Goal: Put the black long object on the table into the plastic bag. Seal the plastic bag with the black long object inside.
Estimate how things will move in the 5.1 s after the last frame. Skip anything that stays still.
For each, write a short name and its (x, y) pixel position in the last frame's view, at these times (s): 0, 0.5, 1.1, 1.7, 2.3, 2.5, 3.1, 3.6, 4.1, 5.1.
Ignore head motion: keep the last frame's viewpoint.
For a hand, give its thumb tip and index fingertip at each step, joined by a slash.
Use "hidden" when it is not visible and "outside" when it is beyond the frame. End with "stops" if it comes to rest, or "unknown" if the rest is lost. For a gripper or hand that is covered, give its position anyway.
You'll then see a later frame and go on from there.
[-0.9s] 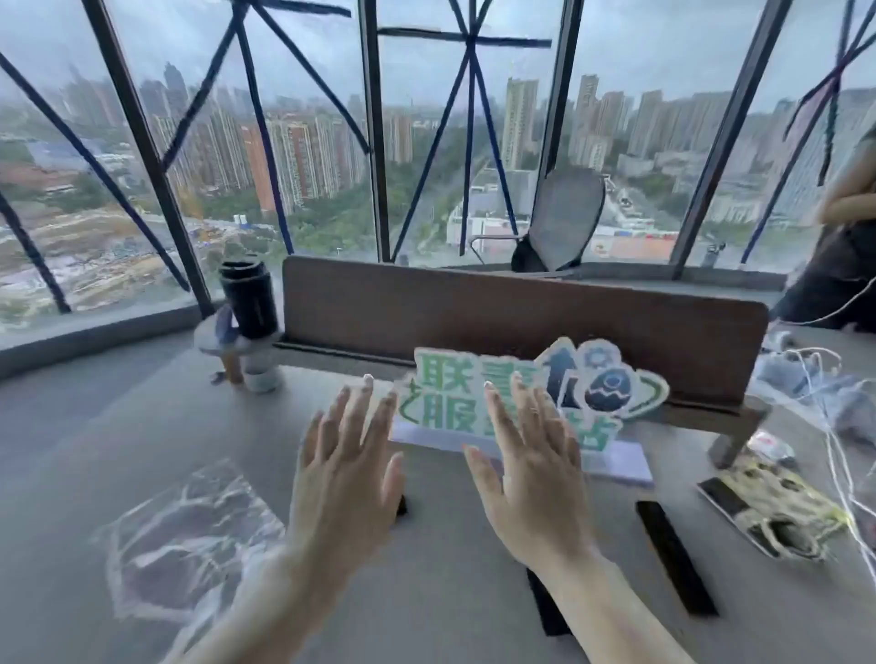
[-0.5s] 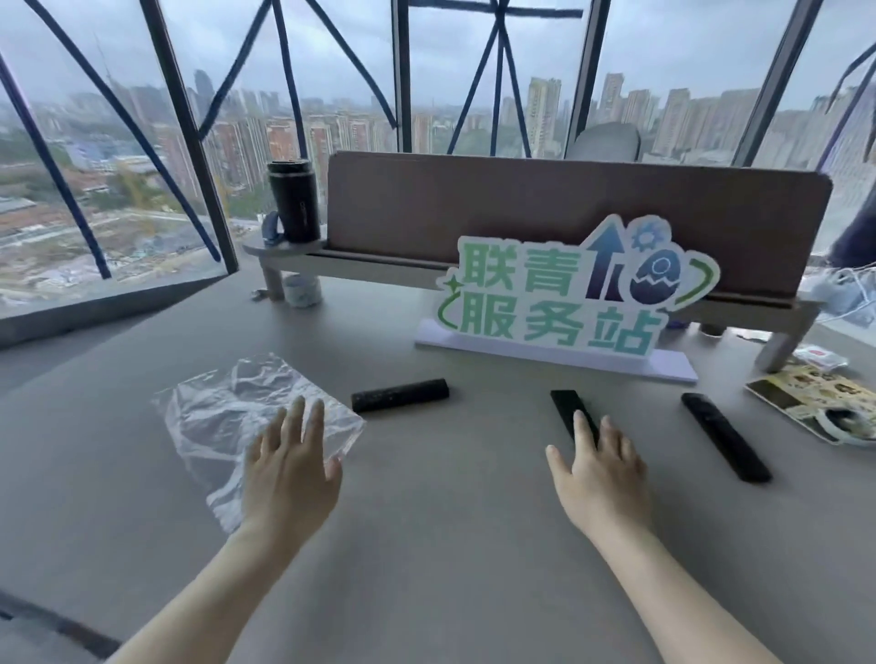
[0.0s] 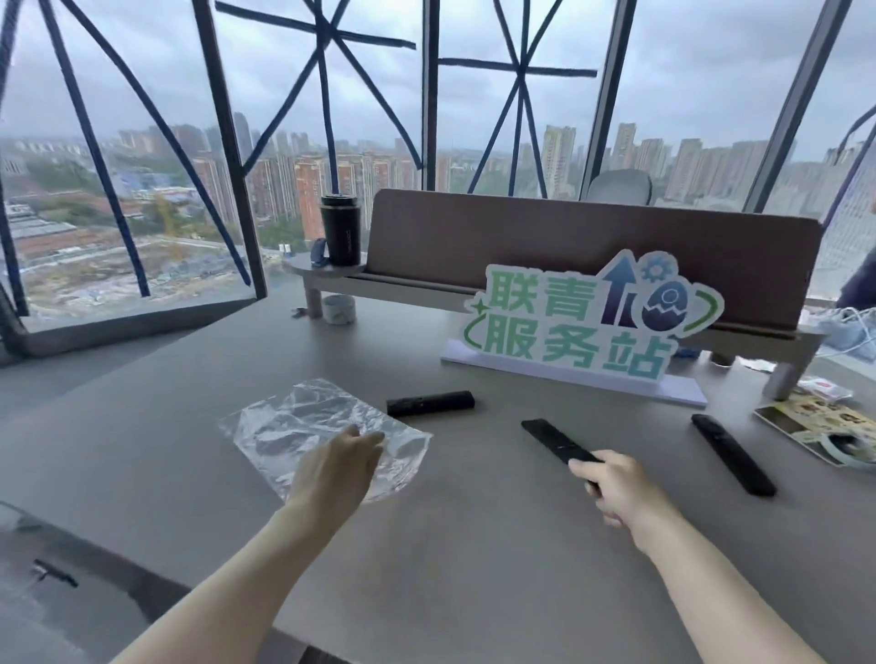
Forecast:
clear plastic zip bag: (318, 435) (378, 442) (378, 461) (387, 452) (405, 459) (444, 455) (515, 447) (499, 469) (491, 456) (555, 462)
flat black remote control: (563, 445) (422, 447) (358, 467) hidden hidden hidden hidden hidden hidden hidden
long black remote control: (431, 404) (431, 404) (431, 404) (485, 448) hidden hidden hidden hidden hidden hidden
rounded black remote control: (732, 453) (732, 453) (732, 453) (732, 453) (732, 453) (732, 453) (714, 429) (519, 498) hidden hidden
left hand: (378, 443)/(380, 444) (402, 408)/(406, 427) (363, 409)/(369, 423) (421, 395)/(416, 426) (476, 402)/(458, 435) (531, 395)/(524, 421) (575, 360)/(559, 390) (550, 382)/(549, 402) (496, 508)/(498, 480) (471, 341)/(470, 347)
right hand: (573, 468)/(581, 476) (438, 447)/(429, 435) (431, 415)/(438, 391) (504, 469)/(513, 468) (651, 459)/(632, 441) (720, 470)/(739, 453) (751, 447)/(771, 470) (631, 439)/(613, 441) (618, 443)/(581, 431) (679, 342)/(658, 344)

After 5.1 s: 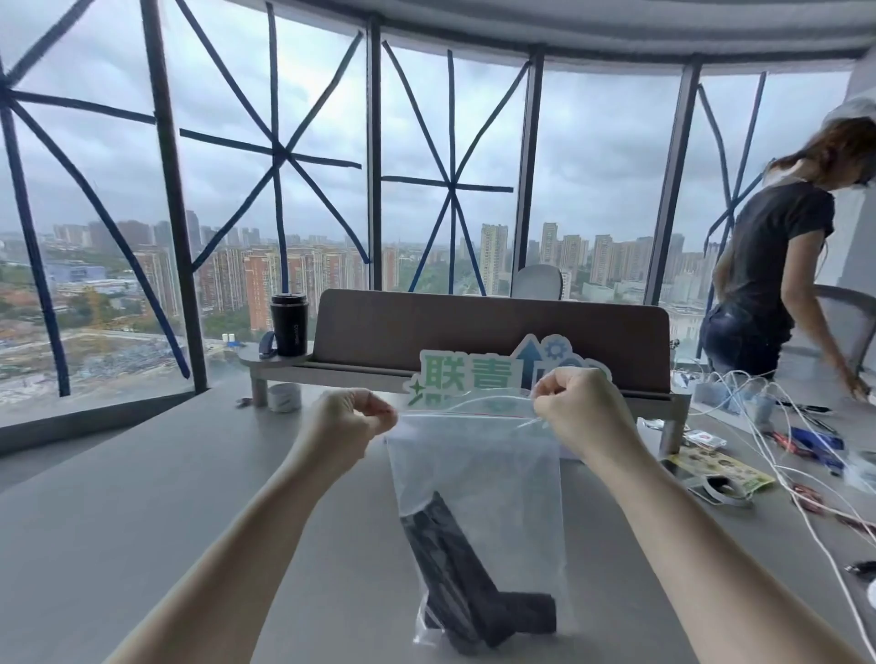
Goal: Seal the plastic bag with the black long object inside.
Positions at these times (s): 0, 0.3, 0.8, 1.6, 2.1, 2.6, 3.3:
clear plastic zip bag: (479, 520) (486, 499) (476, 499) (415, 470) (392, 466) (330, 381) (290, 452)
left hand: (395, 415)/(394, 420) (429, 389)/(432, 396) (440, 387)/(443, 389) (362, 355)/(368, 361) (318, 360)/(325, 364) (268, 329)/(270, 328) (217, 456)/(229, 457)
right hand: (547, 405)/(532, 408) (496, 367)/(497, 356) (446, 387)/(452, 391) (498, 383)/(505, 397) (470, 372)/(494, 386) (372, 325)/(379, 340) (340, 445)/(339, 450)

